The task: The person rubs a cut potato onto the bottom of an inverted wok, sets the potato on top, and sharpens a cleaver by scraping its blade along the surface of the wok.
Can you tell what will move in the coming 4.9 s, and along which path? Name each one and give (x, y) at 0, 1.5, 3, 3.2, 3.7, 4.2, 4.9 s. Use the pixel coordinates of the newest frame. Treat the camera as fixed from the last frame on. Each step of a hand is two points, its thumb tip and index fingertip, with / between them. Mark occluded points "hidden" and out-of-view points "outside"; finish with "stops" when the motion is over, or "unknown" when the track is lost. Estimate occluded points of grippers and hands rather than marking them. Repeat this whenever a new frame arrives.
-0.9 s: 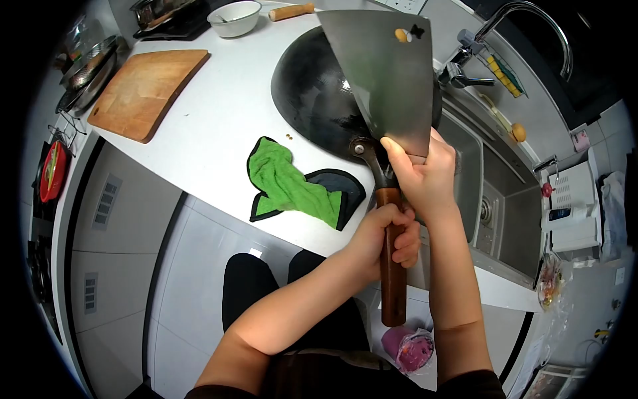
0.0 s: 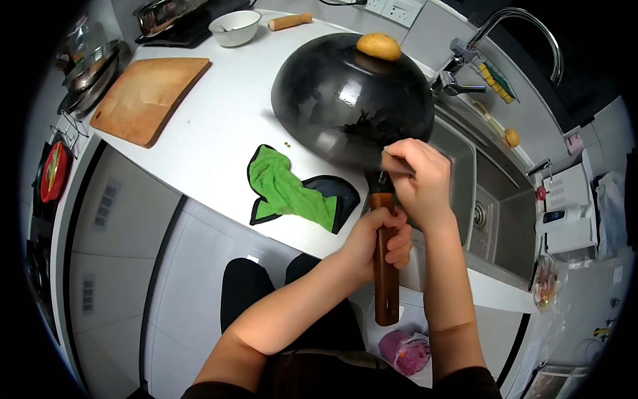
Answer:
steel cleaver with wooden handle: (354, 155) (345, 200) (333, 196) (332, 198) (319, 193) (329, 195) (335, 191)
right hand: (394, 159)/(397, 155) (394, 165)/(399, 169) (391, 163)/(394, 168) (391, 165)/(393, 168) (382, 164)/(385, 166) (386, 164)/(391, 168) (394, 165)/(399, 169)

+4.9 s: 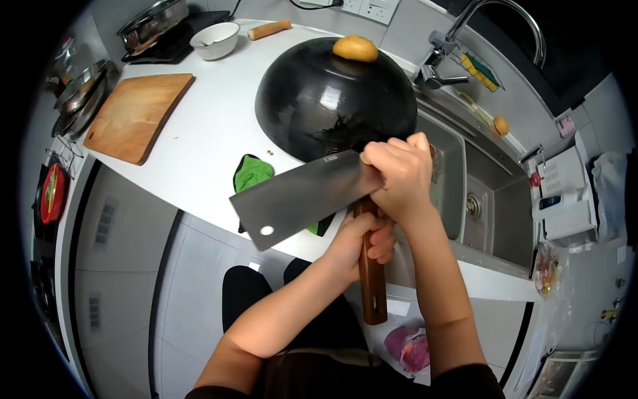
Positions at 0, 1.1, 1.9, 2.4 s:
steel cleaver with wooden handle: (315, 195) (314, 200) (302, 197) (296, 189)
left hand: (380, 217)/(374, 225) (382, 222)/(387, 217) (380, 221)/(381, 223) (384, 221)/(382, 222)
right hand: (372, 165)/(376, 168) (373, 162)/(374, 167) (361, 163)/(365, 165) (357, 163)/(356, 159)

